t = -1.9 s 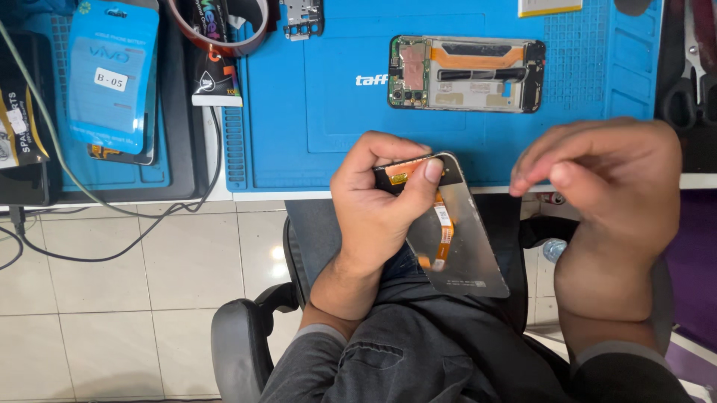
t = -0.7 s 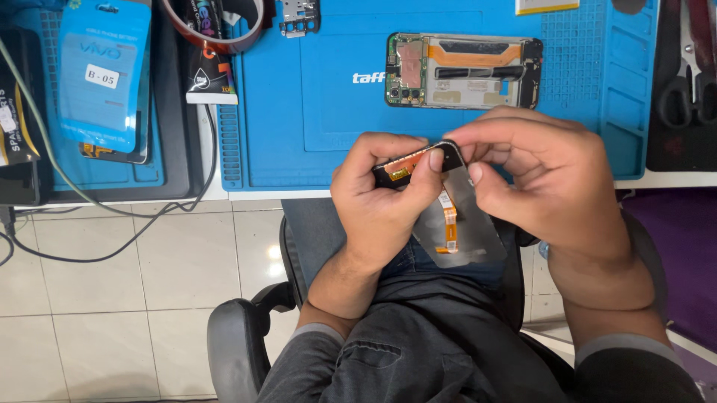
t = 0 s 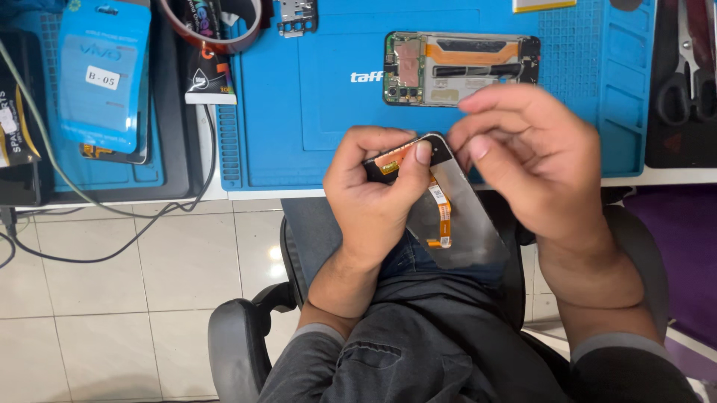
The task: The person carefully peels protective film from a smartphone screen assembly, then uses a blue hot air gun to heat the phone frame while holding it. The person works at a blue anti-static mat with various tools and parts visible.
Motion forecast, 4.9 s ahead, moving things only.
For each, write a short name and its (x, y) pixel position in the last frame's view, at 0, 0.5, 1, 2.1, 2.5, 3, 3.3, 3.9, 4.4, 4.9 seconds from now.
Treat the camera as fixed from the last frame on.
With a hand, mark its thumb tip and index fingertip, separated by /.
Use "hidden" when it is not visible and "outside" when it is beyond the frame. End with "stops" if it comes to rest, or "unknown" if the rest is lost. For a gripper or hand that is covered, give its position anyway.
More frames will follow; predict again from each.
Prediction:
smartphone screen assembly with orange flex cable: (436, 201) (435, 203) (435, 199) (431, 183) (430, 185) (435, 183) (428, 178) stops
left hand: (424, 150)/(405, 140) (425, 146)/(408, 139) (424, 138)/(411, 132) (434, 154)/(398, 127) (441, 162)/(401, 137) (445, 155)/(406, 134) (435, 152)/(396, 130) (428, 151)/(392, 123) (431, 145)/(394, 124) (424, 148)/(385, 122)
right hand: (474, 147)/(470, 116) (461, 155)/(448, 138) (460, 143)/(451, 127) (493, 127)/(483, 133) (470, 138)/(466, 133) (467, 132)/(463, 122) (470, 151)/(459, 125) (468, 156)/(457, 129) (470, 157)/(459, 124) (464, 152)/(451, 121)

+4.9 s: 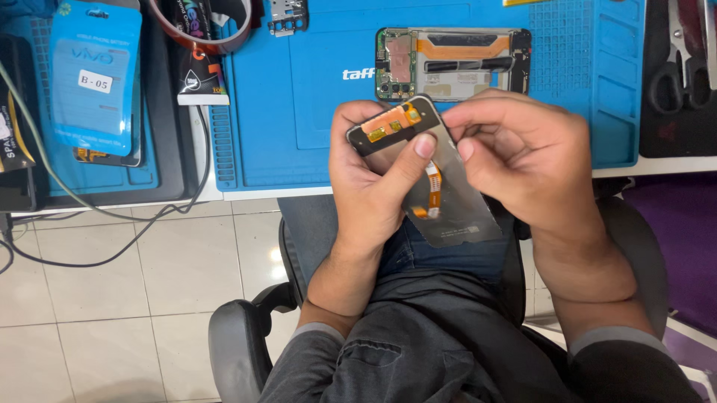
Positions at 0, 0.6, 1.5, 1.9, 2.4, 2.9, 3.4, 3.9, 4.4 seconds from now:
smartphone screen assembly with orange flex cable: (423, 175) (418, 174) (421, 181) (425, 182) (416, 176) (419, 173) (416, 170) (406, 162) (409, 132)
left hand: (423, 143)/(384, 118) (411, 138)/(373, 113) (428, 156)/(387, 136) (431, 152)/(389, 133) (416, 146)/(373, 120) (416, 140)/(378, 122) (410, 136)/(373, 111) (390, 127)/(356, 108) (432, 162)/(430, 116)
right hand: (463, 148)/(450, 117) (514, 168)/(501, 129) (458, 148)/(458, 140) (460, 146)/(456, 134) (460, 160)/(463, 128) (475, 182)/(489, 135) (471, 172)/(492, 132) (479, 205)/(469, 142) (548, 184)/(530, 187)

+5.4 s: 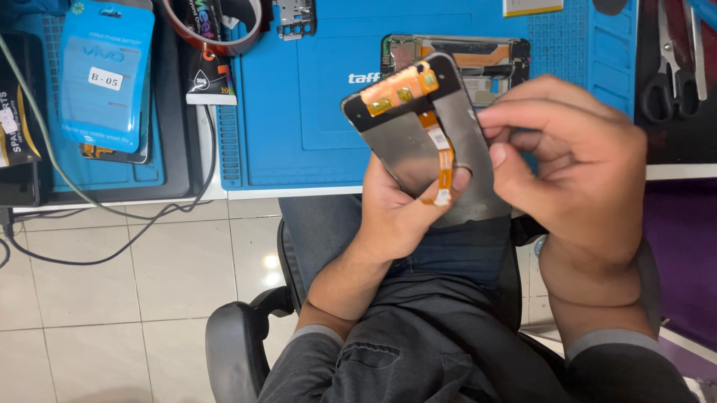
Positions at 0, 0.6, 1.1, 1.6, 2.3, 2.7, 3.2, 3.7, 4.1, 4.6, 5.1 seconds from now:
smartphone screen assembly with orange flex cable: (429, 143) (422, 134) (423, 139) (415, 136) (400, 128) (418, 141) (424, 146) (418, 144) (420, 144) (415, 138) (420, 137)
left hand: (459, 184)/(438, 142) (450, 172)/(421, 131) (450, 177)/(422, 129) (444, 173)/(413, 116) (429, 163)/(410, 121) (443, 175)/(429, 127) (456, 187)/(431, 142) (449, 185)/(422, 140) (451, 184)/(424, 138) (444, 175)/(418, 131) (446, 175)/(423, 125)
right hand: (494, 144)/(489, 120) (480, 132)/(479, 104) (471, 130)/(467, 106) (475, 147)/(476, 115) (529, 199)/(525, 157) (532, 222)/(537, 202) (481, 125)/(481, 123) (475, 142)/(473, 131) (476, 138)/(474, 130) (483, 155)/(472, 136) (482, 155)/(472, 129)

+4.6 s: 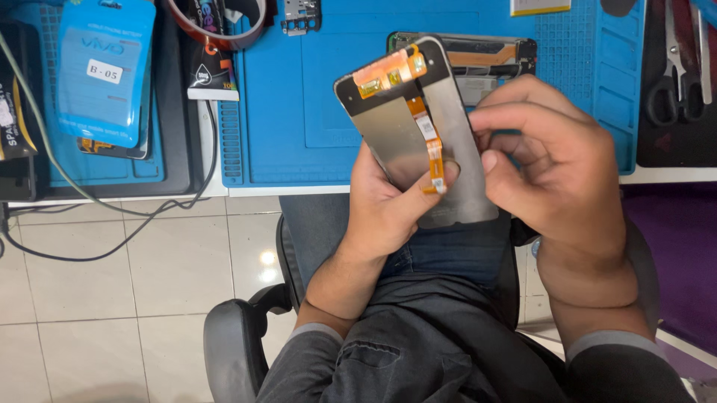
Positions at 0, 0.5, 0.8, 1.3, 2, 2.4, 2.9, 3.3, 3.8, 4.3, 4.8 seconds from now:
smartphone screen assembly with orange flex cable: (418, 134) (424, 134) (420, 130) (421, 130) (413, 133) (413, 138) (400, 128) (401, 125) (400, 122) (392, 123) (391, 120)
left hand: (448, 173)/(421, 128) (449, 172)/(426, 121) (448, 169)/(423, 118) (446, 169)/(420, 120) (441, 172)/(424, 124) (445, 174)/(421, 128) (433, 162)/(405, 119) (431, 157)/(402, 116) (427, 157)/(402, 115) (413, 151)/(392, 114) (445, 169)/(449, 135)
right hand: (488, 152)/(477, 133) (487, 152)/(476, 125) (492, 173)/(476, 127) (497, 187)/(472, 124) (511, 182)/(501, 182) (484, 177)/(481, 168) (487, 188)/(474, 159) (491, 197)/(474, 154) (499, 204)/(477, 154) (507, 210)/(505, 159) (493, 168)/(482, 155)

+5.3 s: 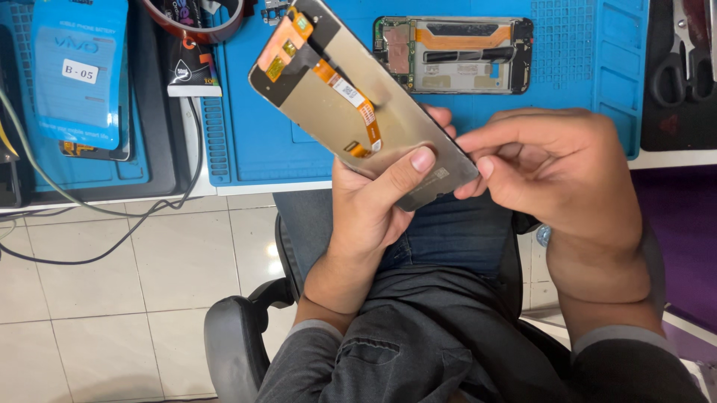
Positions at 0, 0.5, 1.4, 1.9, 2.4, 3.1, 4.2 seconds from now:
smartphone screen assembly with orange flex cable: (365, 107) (370, 153) (371, 156) (363, 180) (360, 163) (374, 165) (372, 169)
left hand: (425, 157)/(422, 120) (421, 170)/(357, 105) (428, 167)/(357, 117) (419, 177)/(340, 137) (400, 168)/(340, 120) (426, 175)/(360, 124) (425, 177)/(357, 126)
right hand: (481, 164)/(463, 143) (501, 149)/(491, 130) (497, 146)/(487, 149) (485, 156)/(474, 148) (531, 149)/(508, 152) (502, 146)/(491, 154) (505, 150)/(493, 156)

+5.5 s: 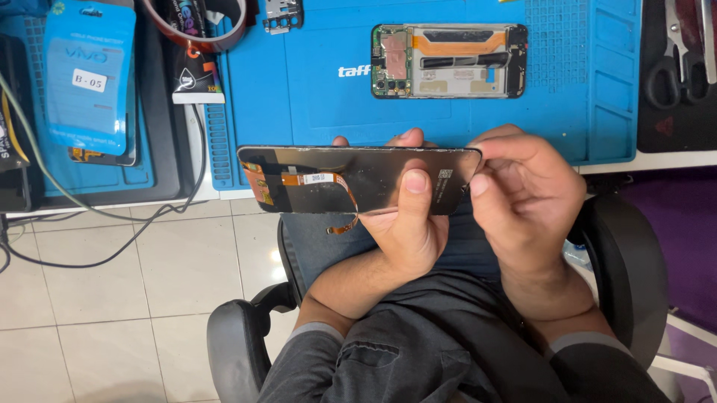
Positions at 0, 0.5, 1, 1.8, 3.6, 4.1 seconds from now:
smartphone screen assembly with orange flex cable: (360, 179) (362, 174) (366, 161) (380, 148) (171, 52) (81, 100)
left hand: (417, 178)/(342, 135) (416, 174)/(345, 129) (410, 172)/(352, 119) (423, 166)/(384, 111) (179, 71)/(149, 12) (77, 118)/(23, 70)
right hand: (482, 172)/(483, 155) (486, 148)/(482, 146) (507, 165)/(493, 157) (546, 154)/(540, 142) (471, 70)/(476, 49) outside

